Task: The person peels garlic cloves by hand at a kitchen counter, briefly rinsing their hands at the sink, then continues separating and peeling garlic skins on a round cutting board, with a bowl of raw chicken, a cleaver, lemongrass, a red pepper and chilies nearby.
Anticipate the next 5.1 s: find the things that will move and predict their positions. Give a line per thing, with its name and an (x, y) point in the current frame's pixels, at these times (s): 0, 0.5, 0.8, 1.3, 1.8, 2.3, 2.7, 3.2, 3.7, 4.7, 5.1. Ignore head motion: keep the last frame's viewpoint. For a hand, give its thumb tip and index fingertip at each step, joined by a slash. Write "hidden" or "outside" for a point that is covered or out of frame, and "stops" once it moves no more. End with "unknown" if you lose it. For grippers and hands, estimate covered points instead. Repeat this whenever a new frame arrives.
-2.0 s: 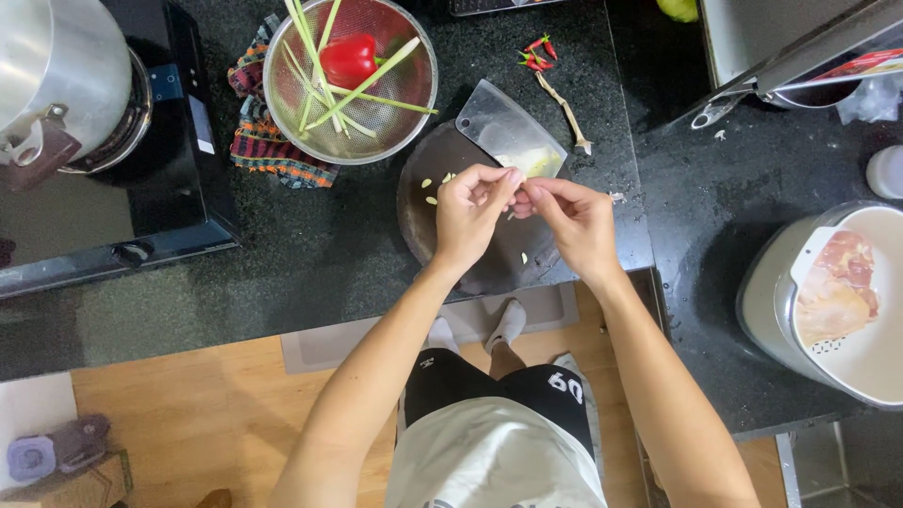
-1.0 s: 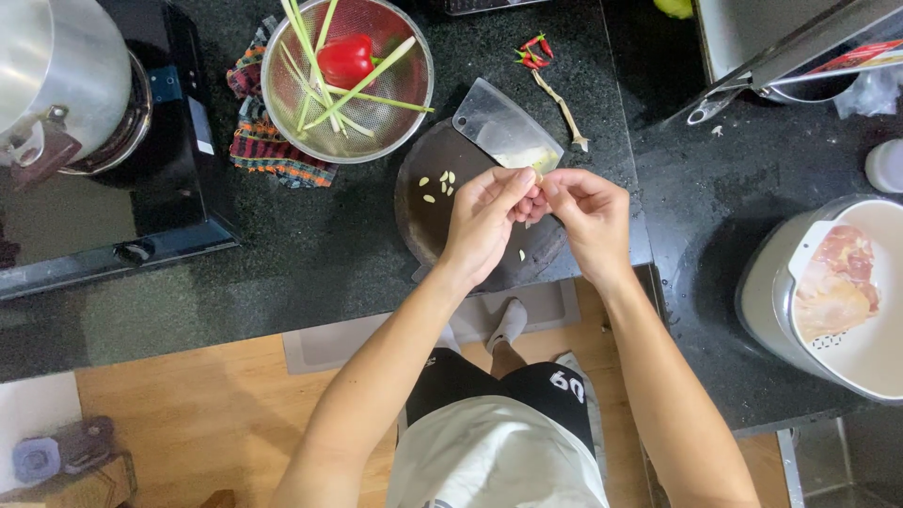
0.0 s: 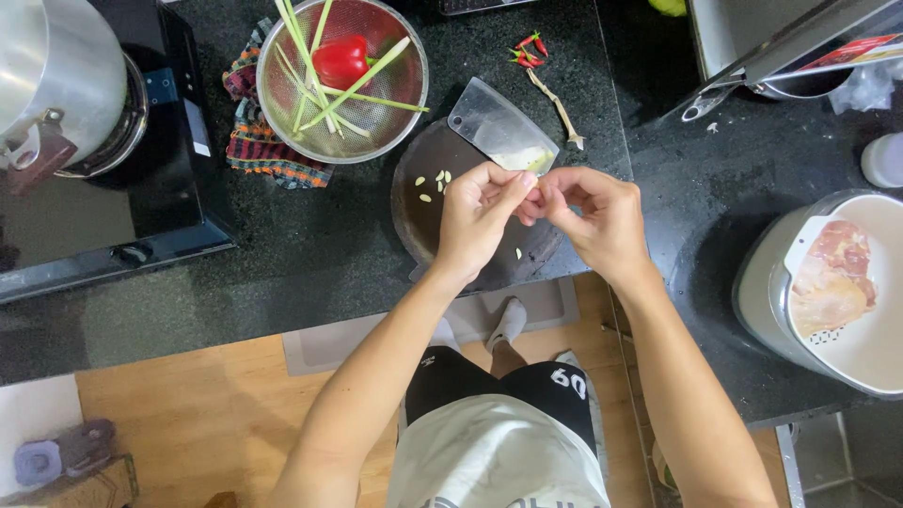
small garlic clove: (536, 181) (529, 180) (528, 179) (527, 174) (532, 177) (535, 177) (541, 173) (531, 167) (504, 157) (519, 168) (517, 174)
left hand: (527, 178)/(531, 186) (522, 180)/(521, 183) (517, 178)/(515, 181) (515, 174)/(512, 177) (528, 176)/(524, 181) (520, 172)/(522, 179) (530, 176)/(524, 163) (520, 172)/(527, 162) (489, 162)/(501, 154) (504, 171)/(514, 169) (508, 176)/(510, 168)
right hand: (545, 191)/(540, 185) (533, 191)/(536, 183) (535, 184)/(532, 174) (543, 188)/(528, 181) (539, 183)/(535, 181) (550, 184)/(536, 179) (551, 179)/(544, 175) (540, 176)/(531, 175) (547, 174)/(541, 170) (535, 180)/(521, 169) (533, 180)/(526, 167)

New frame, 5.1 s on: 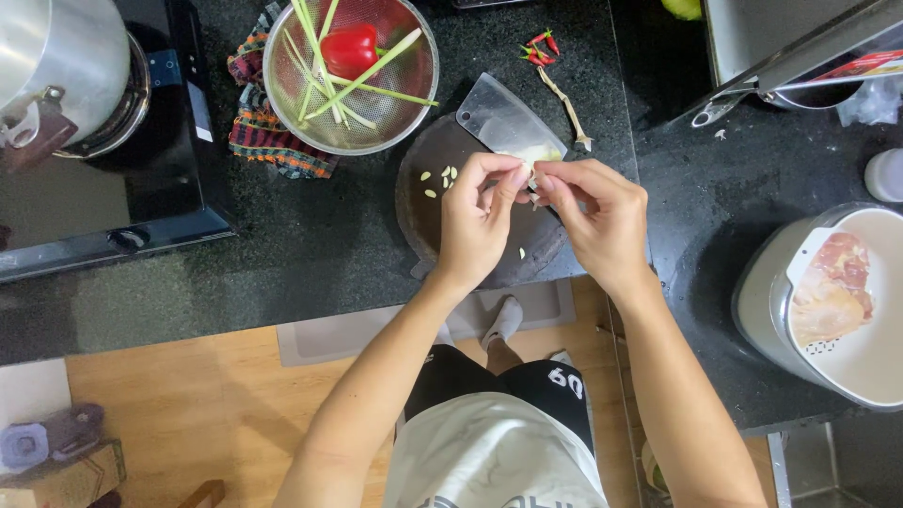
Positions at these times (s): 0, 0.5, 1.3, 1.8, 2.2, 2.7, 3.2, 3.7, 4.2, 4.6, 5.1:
small garlic clove: (529, 172) (525, 182) (529, 191) (534, 194) (530, 179) (539, 172) (525, 168) (529, 169) (529, 175) (536, 166) (533, 164)
left hand: (520, 174)/(522, 166) (508, 176)/(518, 174) (507, 187)/(521, 174) (512, 195)/(528, 182) (518, 174)/(524, 175) (531, 174)/(535, 166) (510, 161)/(526, 162) (516, 163)/(525, 161) (517, 165)/(522, 165) (528, 165)/(524, 155) (524, 158)/(536, 149)
right hand: (545, 179)/(539, 166) (541, 190)/(533, 180) (545, 190)/(534, 181) (539, 197)/(538, 191) (538, 184)/(537, 180) (540, 183)/(542, 176) (552, 176)/(550, 168) (543, 177)/(529, 163) (543, 180)/(531, 174) (543, 177)/(539, 164) (540, 171)/(537, 160)

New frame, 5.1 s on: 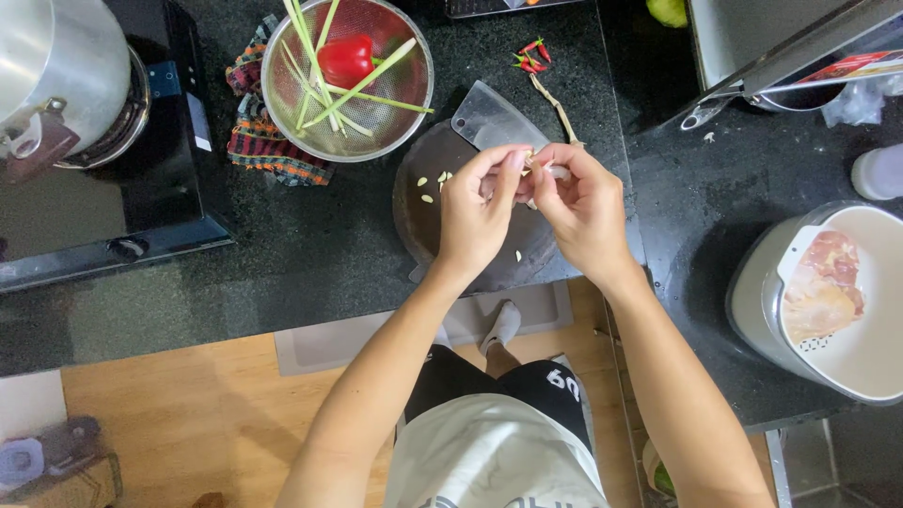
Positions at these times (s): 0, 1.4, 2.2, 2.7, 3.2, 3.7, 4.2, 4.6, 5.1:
steel cleaver: (508, 133) (508, 133) (508, 133) (508, 133) (508, 133) (511, 151) (532, 155) (509, 164) (519, 155)
plump garlic clove: hidden (533, 199) (539, 188) (525, 183) (523, 173) (493, 177) (500, 174) stops
left hand: (519, 159)/(530, 150) (511, 187)/(507, 184) (538, 189)/(533, 187) (541, 199)/(545, 179) (522, 176)/(529, 157) (497, 178)/(485, 180) (498, 170)/(493, 175) stops
right hand: (535, 171)/(531, 161) (595, 180)/(621, 152) (593, 185)/(592, 175) (556, 195)/(552, 191) (558, 180)/(547, 183) (539, 220)/(562, 195) (537, 227)/(540, 240) (522, 230)/(528, 237) (526, 227)/(529, 233)

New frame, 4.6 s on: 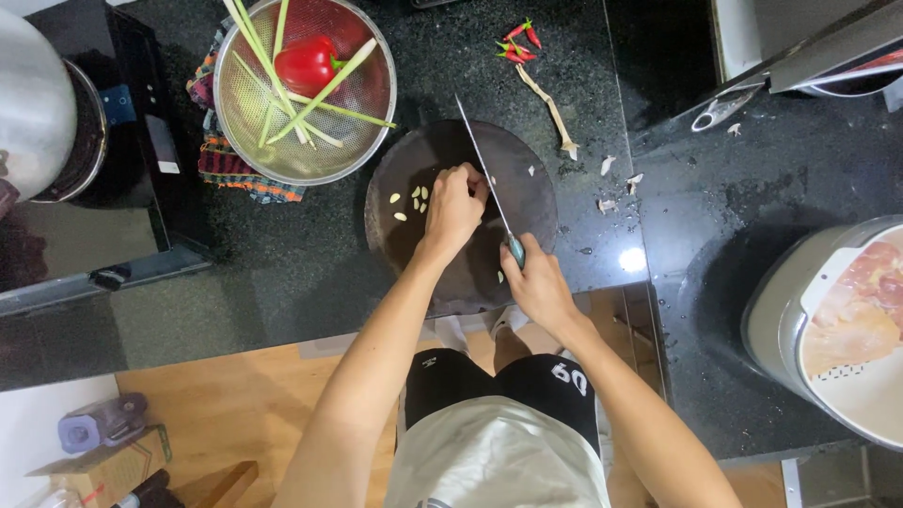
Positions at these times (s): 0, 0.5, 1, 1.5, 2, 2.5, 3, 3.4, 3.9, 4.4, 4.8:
steel cleaver: (488, 176) (498, 168) (503, 162) (489, 168) (516, 199) stops
plump garlic clove: (483, 183) (490, 184) (474, 191) (455, 202) (489, 214) (491, 210) (496, 211) (505, 213) (534, 188) (566, 180) (554, 175)
left hand: (483, 180)/(478, 182) (481, 180)/(478, 182) (466, 186)/(465, 189) (453, 199)/(447, 201) (482, 210)/(478, 207) (479, 203)/(473, 198) (481, 206)/(481, 204) (491, 214)/(505, 201) (518, 194)/(533, 185) (553, 177)/(565, 168) (532, 168)/(547, 162)
right hand: (504, 249)/(514, 253) (510, 244)/(515, 248) (515, 232)/(529, 232) (519, 228)/(548, 215) (517, 228)/(534, 211) (508, 215)/(501, 206) (515, 219)/(507, 215) (511, 231)/(510, 221) (546, 204)/(538, 177) (590, 190)/(569, 171) (585, 181)/(565, 172)

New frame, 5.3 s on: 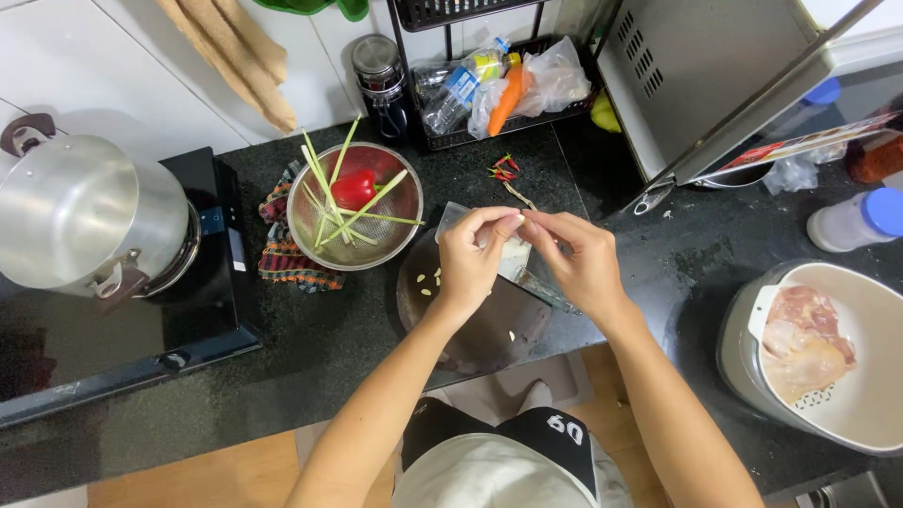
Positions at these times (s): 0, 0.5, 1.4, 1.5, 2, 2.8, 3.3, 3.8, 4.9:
plump garlic clove: (519, 219) (521, 223) (540, 214) (541, 215) (538, 209) (544, 210) (546, 207) (546, 208) (567, 239)
left hand: (514, 217)/(514, 211) (517, 223)/(520, 216) (532, 213)/(535, 208) (532, 214)/(535, 209) (529, 208)/(534, 203) (531, 207)/(535, 204) (531, 206)/(541, 202) (535, 205)/(536, 199) (557, 236)/(567, 235)
right hand: (532, 228)/(526, 212) (533, 240)/(529, 219) (553, 223)/(549, 207) (552, 223)/(549, 208) (551, 218)/(547, 199) (562, 216)/(563, 208) (559, 217)/(554, 203) (559, 214)/(553, 209) (603, 258)/(615, 258)

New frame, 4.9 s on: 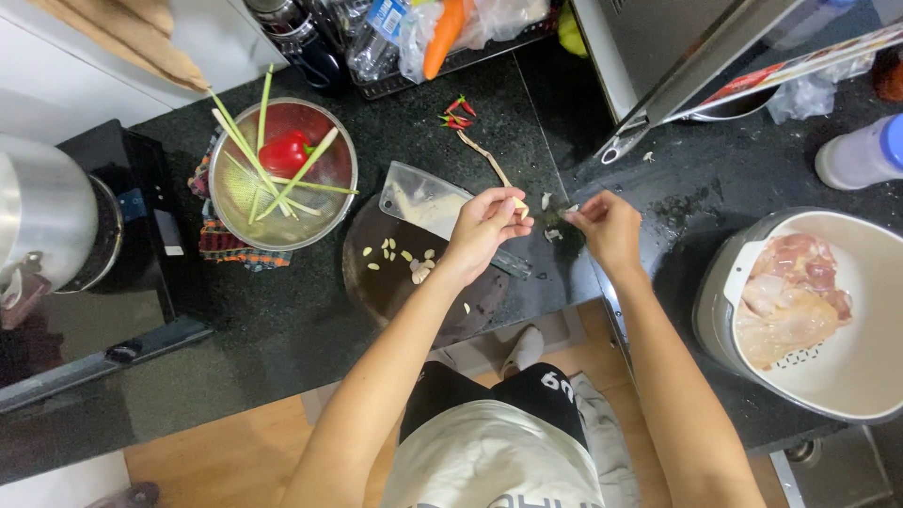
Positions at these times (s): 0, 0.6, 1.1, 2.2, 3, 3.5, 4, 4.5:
plump garlic clove: (519, 206) (438, 215) (397, 259) (397, 259) hidden hidden hidden hidden
cluster of unpeeled garlic cloves: (420, 274) (420, 274) (420, 274) (418, 278) (419, 270) (424, 271) (426, 277) (395, 261)
left hand: (511, 200)/(524, 197) (435, 216)/(442, 207) (377, 259)/(378, 252) (412, 278)/(411, 273) (414, 275)/(415, 262) (416, 277)/(417, 264) (421, 279)/(422, 265) (415, 268)/(405, 242)
right hand: (569, 216)/(584, 215) (558, 214)/(558, 201) (439, 265)/(434, 254) (431, 285)/(421, 262) (429, 271)/(426, 272) (443, 260)/(438, 266) (434, 275)/(431, 274) (443, 247)/(443, 244)

